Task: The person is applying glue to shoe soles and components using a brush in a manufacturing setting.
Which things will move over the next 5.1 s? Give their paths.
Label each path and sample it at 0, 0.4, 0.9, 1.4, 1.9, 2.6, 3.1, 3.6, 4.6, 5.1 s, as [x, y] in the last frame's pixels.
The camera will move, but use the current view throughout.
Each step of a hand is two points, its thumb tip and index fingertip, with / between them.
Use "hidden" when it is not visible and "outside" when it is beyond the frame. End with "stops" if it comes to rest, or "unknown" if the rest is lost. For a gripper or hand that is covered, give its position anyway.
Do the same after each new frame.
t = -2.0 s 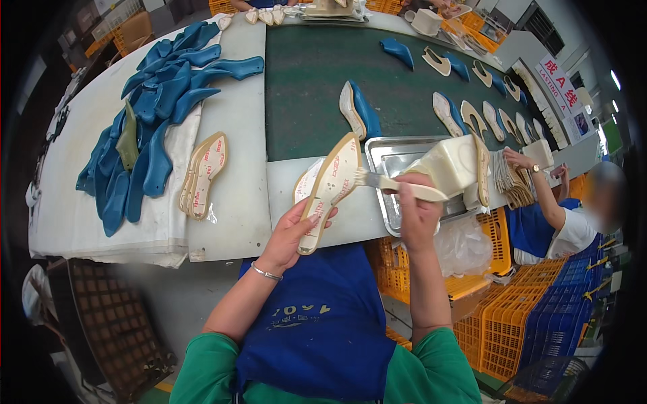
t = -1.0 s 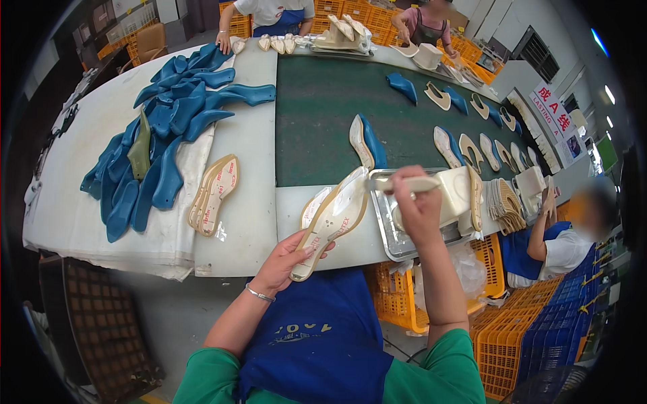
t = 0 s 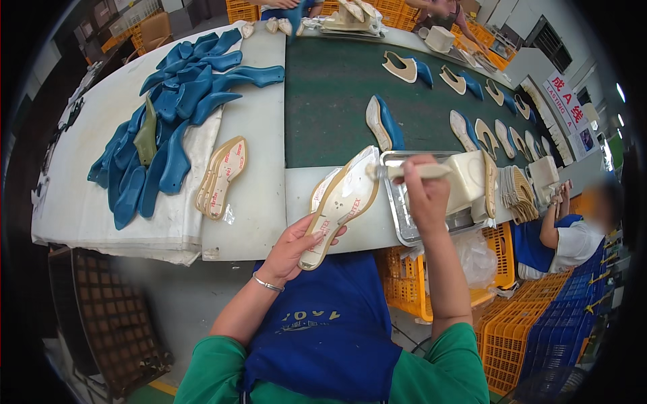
glue brush with cream handle: [408, 172] [401, 177] [382, 199] [380, 185] [359, 208] [390, 150] [398, 187] [341, 191] [389, 189] [400, 202]
pointed insole with red print: [342, 205] [334, 208] [325, 213] [327, 216] [324, 215] [338, 210] [314, 188] [309, 148] [361, 128] [379, 136]
blue plastic shoe last: [210, 105] [210, 105] [210, 105] [210, 105] [210, 105] [210, 105] [210, 105] [210, 105] [217, 101] [295, 119]
right hand: [405, 168]/[402, 171] [397, 179]/[395, 181] [371, 200]/[374, 201] [368, 189]/[372, 188] [345, 209]/[352, 208] [385, 138]/[385, 146] [400, 172]/[395, 176] [324, 203]/[318, 198] [371, 190]/[369, 184] [379, 199]/[378, 193]

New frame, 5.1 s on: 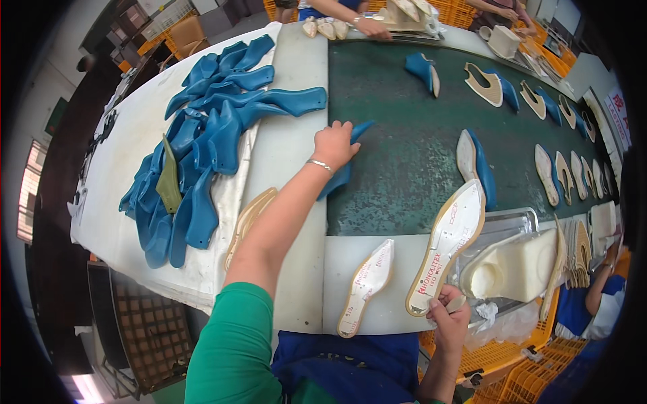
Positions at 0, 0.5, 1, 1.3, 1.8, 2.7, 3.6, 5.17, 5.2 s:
glue brush with cream handle: [454, 305] [466, 310] [459, 274] [405, 193] [393, 208] [509, 278] [497, 306] [474, 303] [472, 309]
pointed insole with red print: [448, 244] [480, 269] [463, 265] [370, 192] [322, 187] [345, 314] stops
pointed insole with red print: [258, 237] [258, 237] [258, 237] [258, 237] [261, 234] [281, 236] [366, 288] [373, 311] [373, 310]
blue plastic shoe last: [342, 157] [367, 176] [355, 170] [356, 171] [382, 173] stops
left hand: [355, 147]/[345, 134] [364, 185]/[357, 155] [357, 186]/[352, 161] [357, 193]/[342, 168] [251, 269]/[245, 253] [277, 265]/[266, 254] [349, 327]/[360, 297] [344, 352]/[361, 324] [344, 351]/[361, 323]
right hand: [431, 300]/[432, 288] [446, 304]/[447, 294] [438, 272]/[439, 264] [392, 204]/[393, 200] [358, 194]/[365, 188] [507, 276]/[505, 274] [505, 304]/[498, 300] [458, 305]/[458, 300] [458, 310]/[457, 306]

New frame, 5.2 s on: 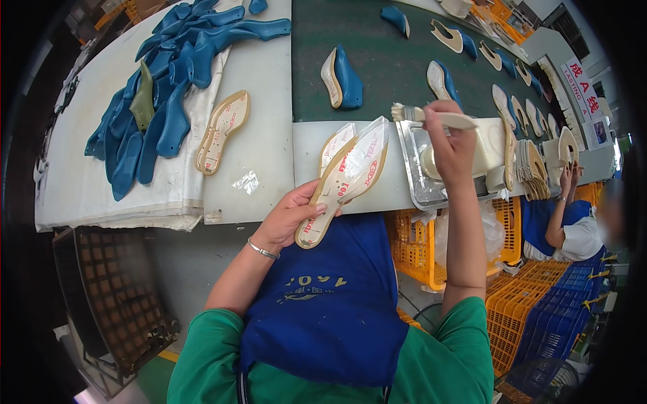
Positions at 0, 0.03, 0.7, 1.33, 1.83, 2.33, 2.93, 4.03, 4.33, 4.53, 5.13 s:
glue brush with cream handle: [435, 117] [435, 122] [418, 130] [375, 200] [376, 194] [362, 195] [396, 113] [407, 154] [426, 164] [449, 173] [463, 167]
pointed insole with red print: [345, 180] [344, 179] [343, 179] [339, 178] [334, 180] [330, 177] [338, 179] [292, 153] stops
pointed insole with red print: [222, 130] [222, 130] [222, 130] [222, 130] [222, 130] [222, 130] [222, 130] [222, 130] [222, 130] [225, 124] [240, 126]
left hand: [325, 206]/[337, 181] [325, 205]/[336, 180] [323, 204]/[335, 181] [328, 196]/[338, 168] [327, 197]/[335, 168] [330, 199]/[332, 164] [330, 207]/[336, 173] [289, 180]/[275, 151] [243, 159]/[223, 135] [223, 152]/[211, 133] [240, 148]/[236, 129]
right hand: [422, 119]/[420, 118] [423, 123]/[421, 122] [407, 129]/[404, 131] [369, 191]/[370, 190] [371, 184]/[371, 186] [346, 190]/[351, 184] [388, 109]/[389, 115] [405, 149]/[403, 152] [423, 159]/[420, 159] [449, 167]/[445, 167] [459, 160]/[455, 165]

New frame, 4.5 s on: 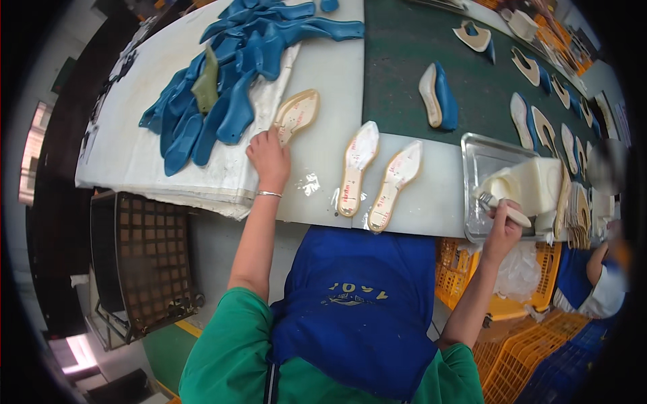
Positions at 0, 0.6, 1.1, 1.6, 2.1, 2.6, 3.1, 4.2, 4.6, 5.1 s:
glue brush with cream handle: [502, 208] [515, 203] [516, 216] [500, 173] [518, 159] [522, 171] [519, 173] [447, 218] [447, 215] [437, 223]
pointed insole with red print: [289, 121] [307, 127] [418, 187] [427, 201] [429, 202] [428, 198] [427, 196] [417, 193] [419, 191] [421, 186]
left hand: [283, 148]/[274, 127] [303, 149]/[301, 128] [398, 203]/[407, 177] [400, 221]/[413, 194] [396, 224]/[410, 197] [390, 221]/[404, 195] [392, 219]/[405, 192] [403, 211]/[413, 181] stops
right hand: [503, 202]/[500, 201] [513, 195]/[509, 199] [518, 211]/[512, 209] [492, 169]/[490, 170] [510, 155]/[509, 156] [516, 169]/[512, 169] [512, 165]/[509, 164] [448, 207]/[448, 208] [439, 205]/[442, 204] [425, 213]/[435, 208]

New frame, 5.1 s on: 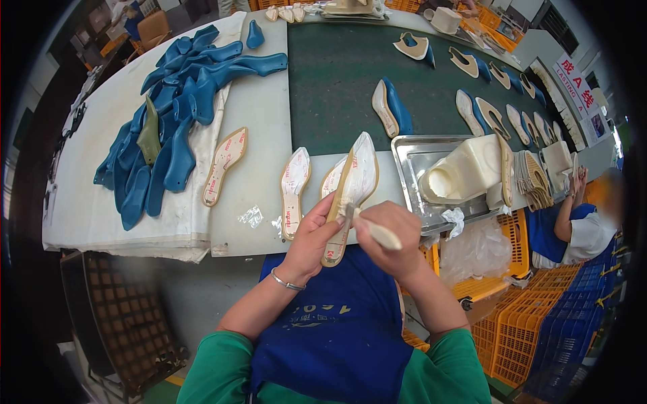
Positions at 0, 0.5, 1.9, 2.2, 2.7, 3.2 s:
glue brush with cream handle: [371, 226] [427, 142] [351, 206] [380, 204] [400, 202] [408, 207]
pointed insole with red print: [350, 196] [352, 200] [322, 166] [352, 163] [378, 166] [389, 166]
blue plastic shoe last: [203, 97] [203, 97] [203, 97] [203, 97] [210, 92] [282, 84]
left hand: [344, 222]/[346, 191] [339, 229]/[344, 197] [286, 173]/[287, 154] [209, 129]/[204, 125] [219, 96]/[201, 98] [286, 110]/[277, 87]
right hand: [357, 220]/[365, 213] [415, 139]/[413, 144] [334, 211]/[327, 202] [359, 206]/[356, 200] [382, 203]/[381, 198] [392, 203]/[389, 198]

